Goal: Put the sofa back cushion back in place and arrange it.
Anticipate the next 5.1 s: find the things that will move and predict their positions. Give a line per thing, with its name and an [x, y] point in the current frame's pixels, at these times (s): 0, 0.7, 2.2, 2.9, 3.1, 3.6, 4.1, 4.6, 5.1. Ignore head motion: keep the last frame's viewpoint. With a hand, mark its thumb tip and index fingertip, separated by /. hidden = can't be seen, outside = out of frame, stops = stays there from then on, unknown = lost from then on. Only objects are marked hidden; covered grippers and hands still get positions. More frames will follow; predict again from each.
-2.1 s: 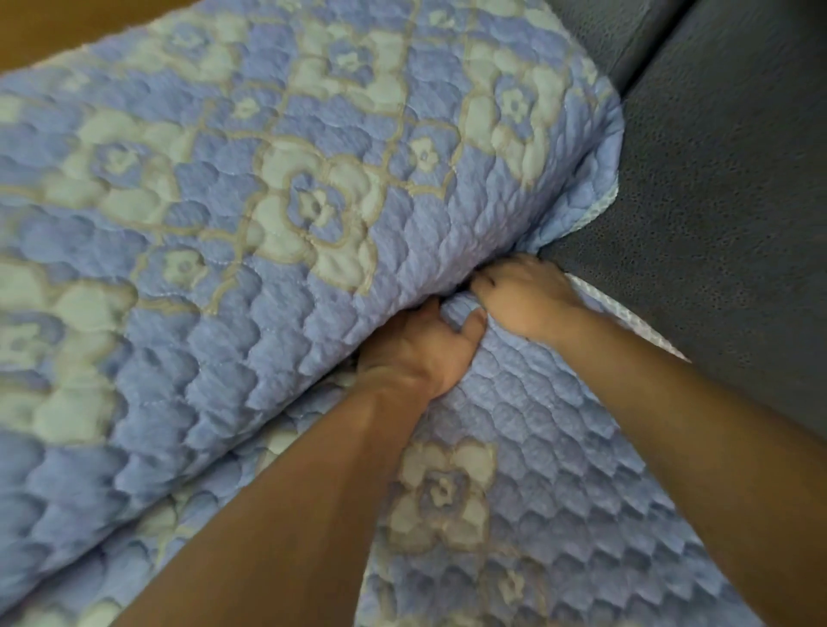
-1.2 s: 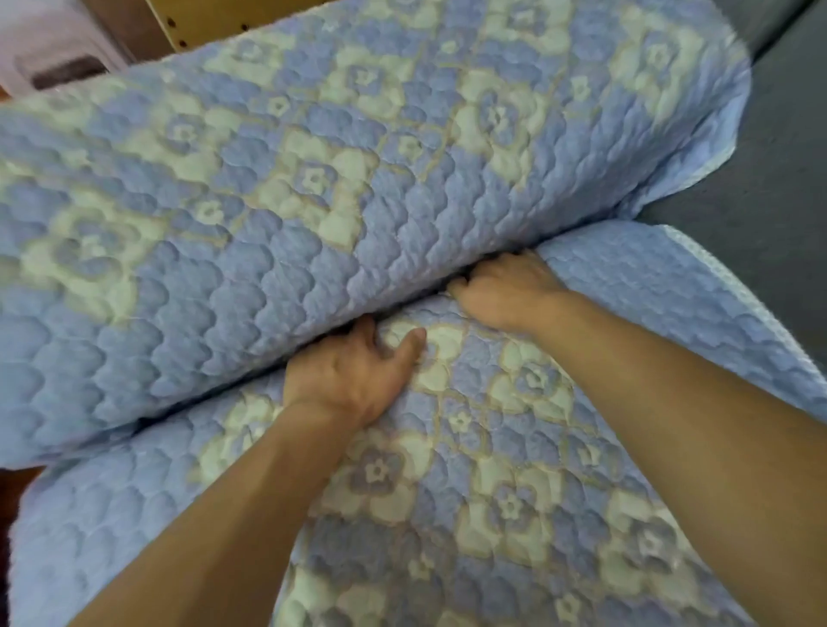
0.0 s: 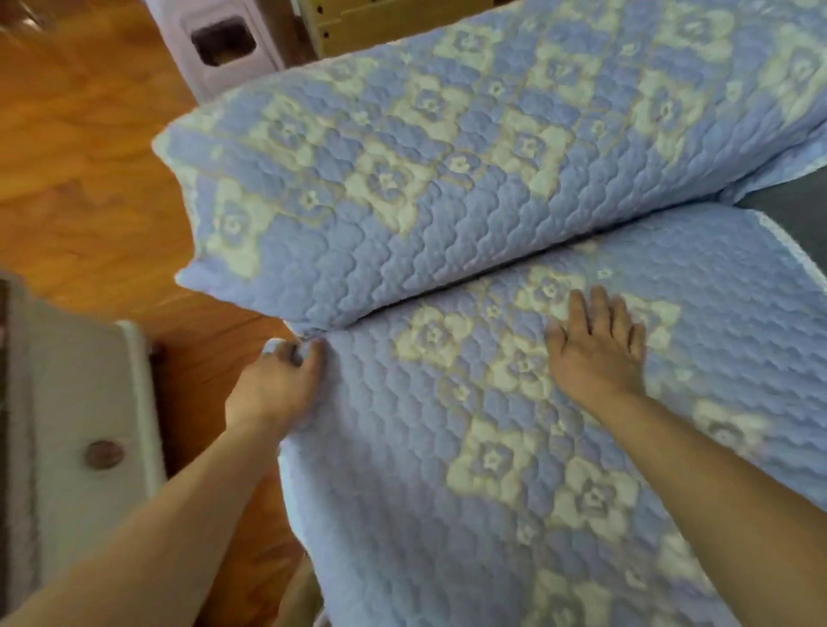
purple floral quilted seat cover: [581, 504] [627, 600] [643, 446] [681, 439] [680, 450] [771, 581] outside outside outside
left hand: [316, 343]/[307, 367] [261, 359]/[236, 350] [736, 215]/[729, 202] [801, 256]/[777, 246] [817, 287]/[776, 281] outside outside outside outside
right hand: [556, 324]/[578, 295] [514, 391]/[541, 364] outside outside outside outside outside outside outside

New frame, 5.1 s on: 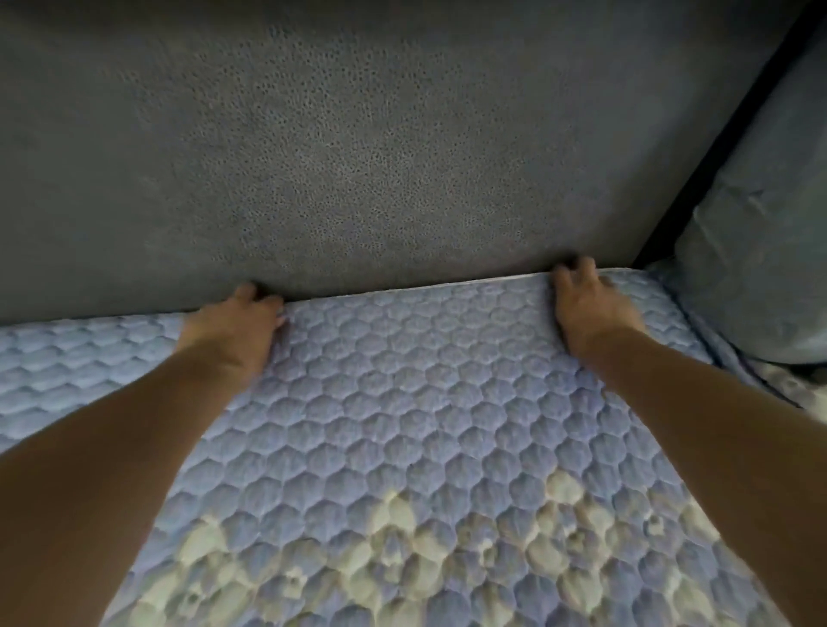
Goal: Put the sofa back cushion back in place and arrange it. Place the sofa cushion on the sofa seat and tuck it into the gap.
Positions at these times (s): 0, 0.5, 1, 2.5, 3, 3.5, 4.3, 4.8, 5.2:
purple floral quilted seat cover: [336, 530] [341, 527] [428, 477] [399, 568] [431, 545] outside stops
left hand: [281, 315]/[271, 306] [272, 303]/[264, 299] [459, 297]/[436, 286] [392, 452]/[373, 397] [447, 591]/[425, 535] unknown
right hand: [574, 297]/[566, 269] [574, 266]/[587, 258] [599, 265]/[602, 290] [659, 518]/[675, 474] outside unknown

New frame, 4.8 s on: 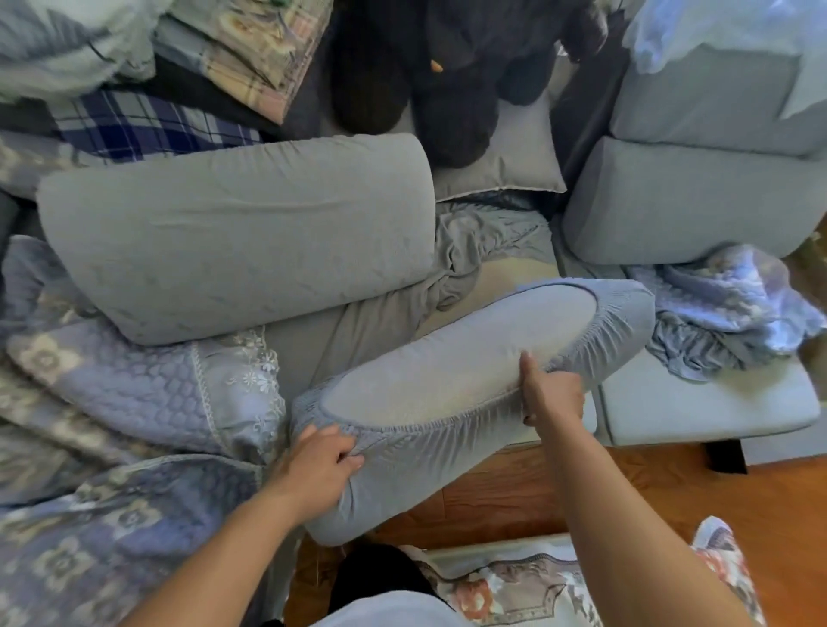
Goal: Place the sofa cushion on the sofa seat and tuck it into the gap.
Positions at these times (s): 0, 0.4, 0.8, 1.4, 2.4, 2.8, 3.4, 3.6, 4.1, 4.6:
gray sofa back cushion: [472, 394] [434, 420] outside hidden outside outside outside outside outside outside
left hand: [362, 451]/[338, 470] [246, 453]/[252, 473] outside unknown
right hand: [525, 352]/[548, 383] [566, 331]/[558, 363] outside unknown

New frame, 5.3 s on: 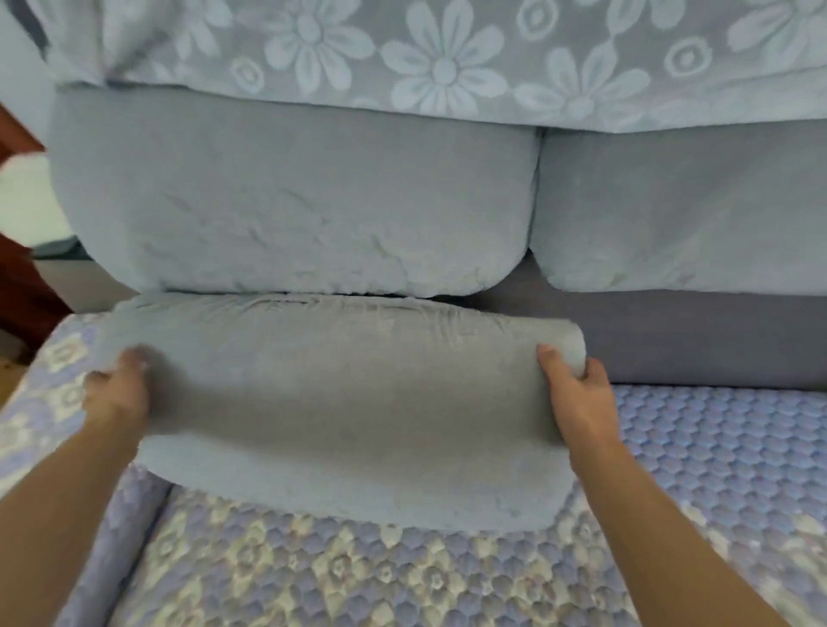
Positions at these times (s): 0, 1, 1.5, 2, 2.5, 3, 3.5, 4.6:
gray sofa back cushion: [349, 407] [330, 380] [333, 364] [308, 366] [369, 374] stops
left hand: [129, 342]/[127, 367] [184, 444]/[192, 454] [215, 396]/[196, 409] [266, 406]/[243, 402] [572, 590]/[552, 575] unknown
right hand: [547, 342]/[563, 354] [446, 468]/[461, 457] [477, 444]/[502, 425] [520, 378]/[508, 382] [631, 560]/[615, 534] unknown

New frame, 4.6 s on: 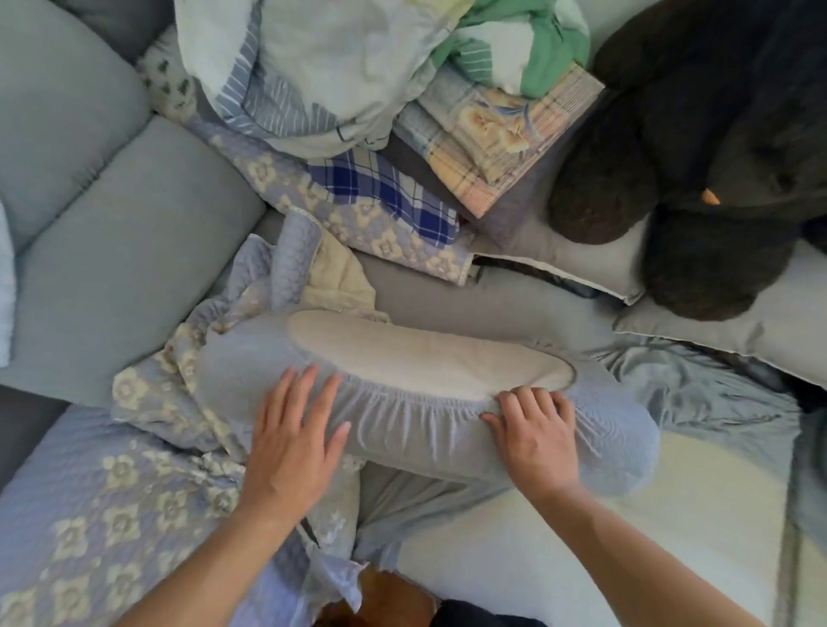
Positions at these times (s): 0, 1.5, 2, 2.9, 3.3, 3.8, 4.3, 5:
gray sofa back cushion: [426, 401] outside outside outside outside outside outside outside
left hand: [344, 421]/[331, 377] outside outside outside outside outside outside outside
right hand: [490, 409]/[508, 407] outside outside outside outside outside outside outside

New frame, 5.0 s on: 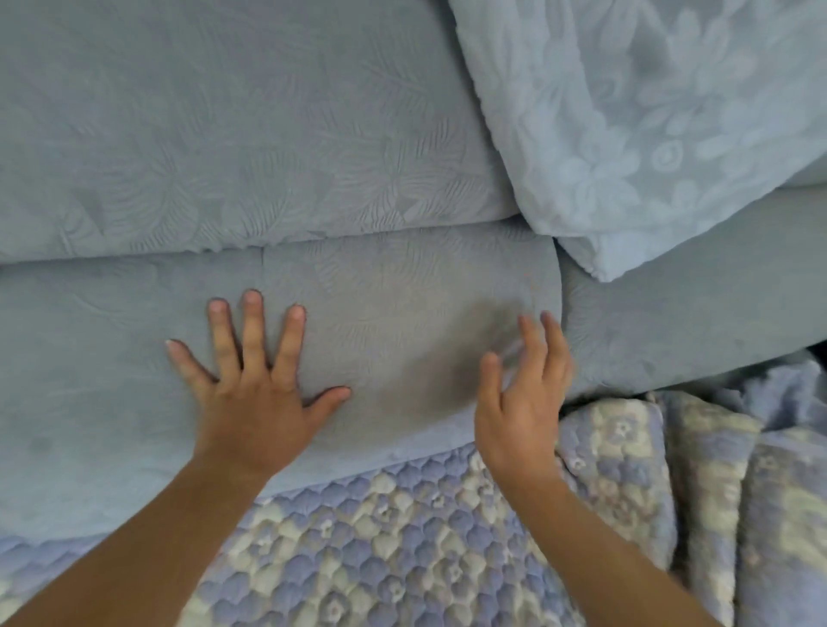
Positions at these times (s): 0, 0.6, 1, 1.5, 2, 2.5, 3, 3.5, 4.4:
purple floral quilted seat cover: [349, 556] [349, 556] [349, 556] [349, 556] [349, 556] [372, 625] outside outside outside
gray sofa back cushion: [258, 375] [375, 334] [375, 334] [375, 334] [375, 334] [375, 334] [375, 334] [375, 334] hidden
lace-trimmed floral quilted cover: [711, 485] [739, 517] [786, 563] [810, 626] [817, 584] outside outside outside outside
left hand: [343, 394]/[291, 311] [426, 559]/[417, 472] outside outside outside/[598, 608] [522, 610]/[529, 596] outside outside outside
right hand: [496, 358]/[528, 320] outside outside outside [770, 609]/[755, 530] outside outside outside outside

